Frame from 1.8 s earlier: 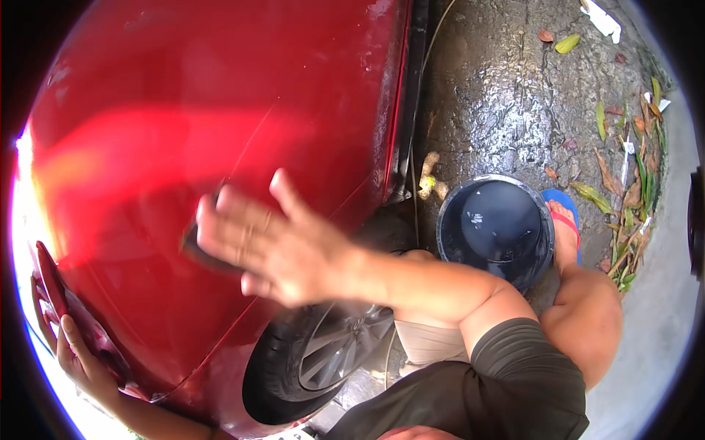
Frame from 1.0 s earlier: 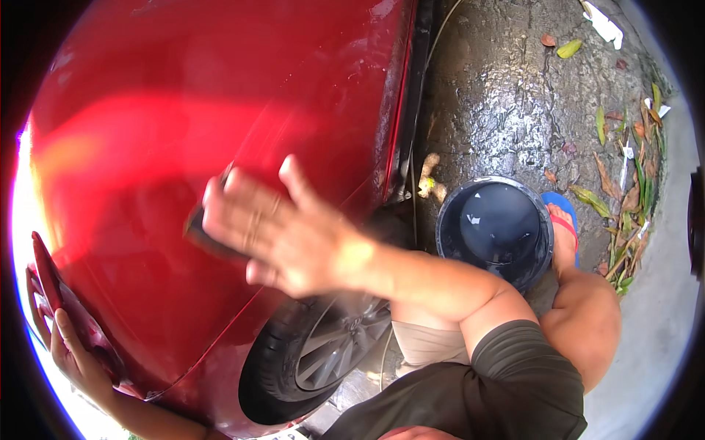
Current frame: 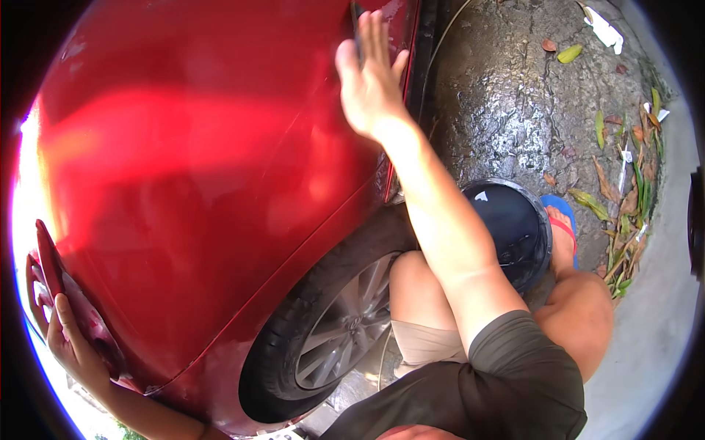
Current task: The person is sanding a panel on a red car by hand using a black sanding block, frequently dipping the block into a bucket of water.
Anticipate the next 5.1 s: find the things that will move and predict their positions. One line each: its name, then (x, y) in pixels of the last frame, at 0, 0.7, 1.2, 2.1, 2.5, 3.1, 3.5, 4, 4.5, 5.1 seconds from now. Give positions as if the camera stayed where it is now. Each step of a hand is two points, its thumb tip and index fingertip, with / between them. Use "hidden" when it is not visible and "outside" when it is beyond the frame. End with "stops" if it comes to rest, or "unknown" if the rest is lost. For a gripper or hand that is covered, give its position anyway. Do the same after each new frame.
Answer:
black sandpaper sanding block: (359, 33) (460, 63) (405, 103) (413, 204) (399, 264) (428, 273) (426, 263) (427, 234) (426, 241) (511, 212)
left hand: (56, 304)/(59, 296) (60, 310)/(65, 303) (63, 305)/(59, 291) (389, 230)/(396, 213) (383, 264)/(394, 242) (411, 264)/(416, 250) (418, 254)/(414, 241) (394, 237)/(397, 223) (424, 245)/(417, 240) (424, 305)/(405, 292)
right hand: (309, 83)/(335, 31) (456, 70)/(482, 35) (449, 110)/(421, 74) (417, 231)/(422, 202) (414, 306)/(394, 271) (420, 272)/(439, 260) (435, 270)/(442, 231) (455, 237)/(453, 227) (434, 245)/(430, 224) (503, 217)/(489, 192)

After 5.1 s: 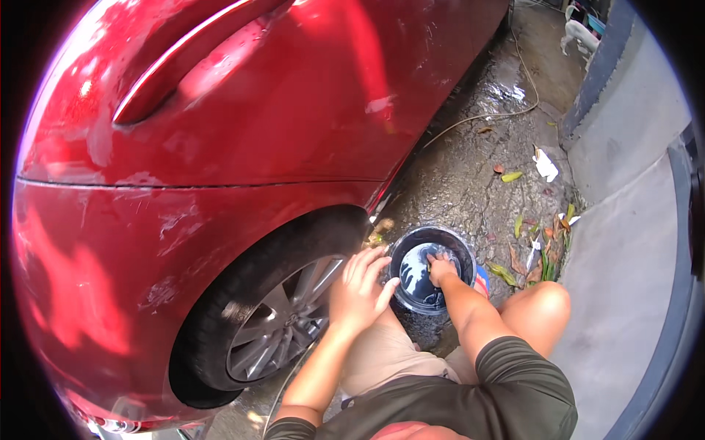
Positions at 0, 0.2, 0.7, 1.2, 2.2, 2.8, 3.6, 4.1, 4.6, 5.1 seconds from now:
black sandpaper sanding block: (445, 268) (453, 273) (381, 177) (442, 187) (373, 134) (429, 110) (433, 105) (363, 105) (354, 105) (415, 95)
left hand: (396, 280)/(388, 260) (370, 267)/(365, 249) (318, 232)/(328, 182) (403, 157)/(419, 125) (188, 20)/(153, 24) (182, 18)/(140, 6) (186, 14)/(143, 7) (178, 17)/(136, 11) (169, 17)/(132, 7) (178, 17)/(138, 7)
right hand: (437, 274)/(430, 254) (446, 269)/(451, 257) (398, 183)/(393, 159) (457, 182)/(449, 169) (365, 140)/(390, 120) (407, 117)/(426, 109) (414, 105)/(430, 101) (355, 125)/(382, 101) (354, 133)/(373, 105) (392, 108)/(410, 91)

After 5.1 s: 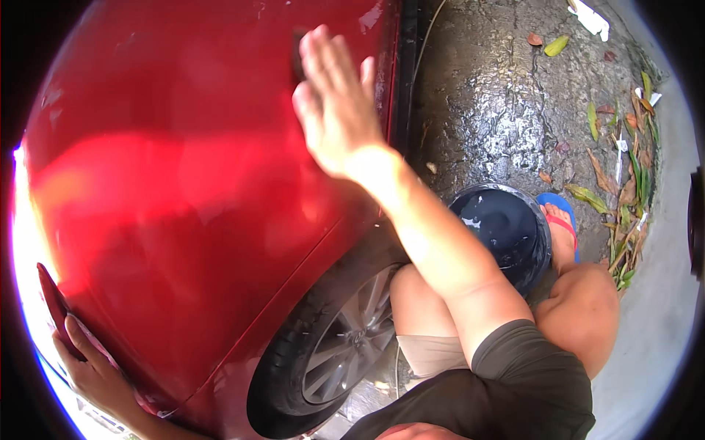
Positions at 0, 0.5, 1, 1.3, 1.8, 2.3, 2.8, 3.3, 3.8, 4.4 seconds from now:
black sandpaper sanding block: (304, 59) (307, 58) (228, 226) (299, 78) (334, 90) (309, 68) (356, 30) (252, 190) (210, 204) (261, 230)
right hand: (283, 115)/(295, 57) (297, 111)/(305, 58) (255, 247)/(235, 187) (299, 120)/(314, 64) (346, 101)/(363, 47) (300, 119)/(322, 58) (335, 73)/(355, 31) (271, 214)/(270, 142) (257, 205)/(257, 135) (281, 261)/(280, 206)

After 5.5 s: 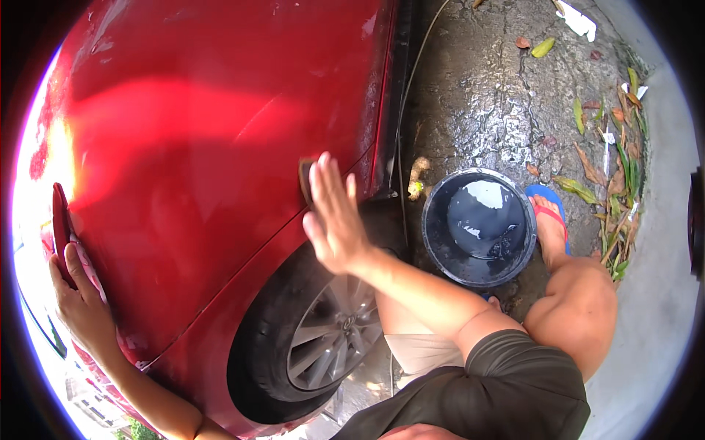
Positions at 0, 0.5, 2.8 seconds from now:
black sandpaper sanding block: (310, 184) (326, 179) (345, 111)
left hand: (68, 247)/(55, 248) (69, 257)/(55, 255) (73, 271)/(58, 271)
right hand: (311, 203)/(328, 152) (319, 200)/(336, 150) (339, 141)/(353, 101)

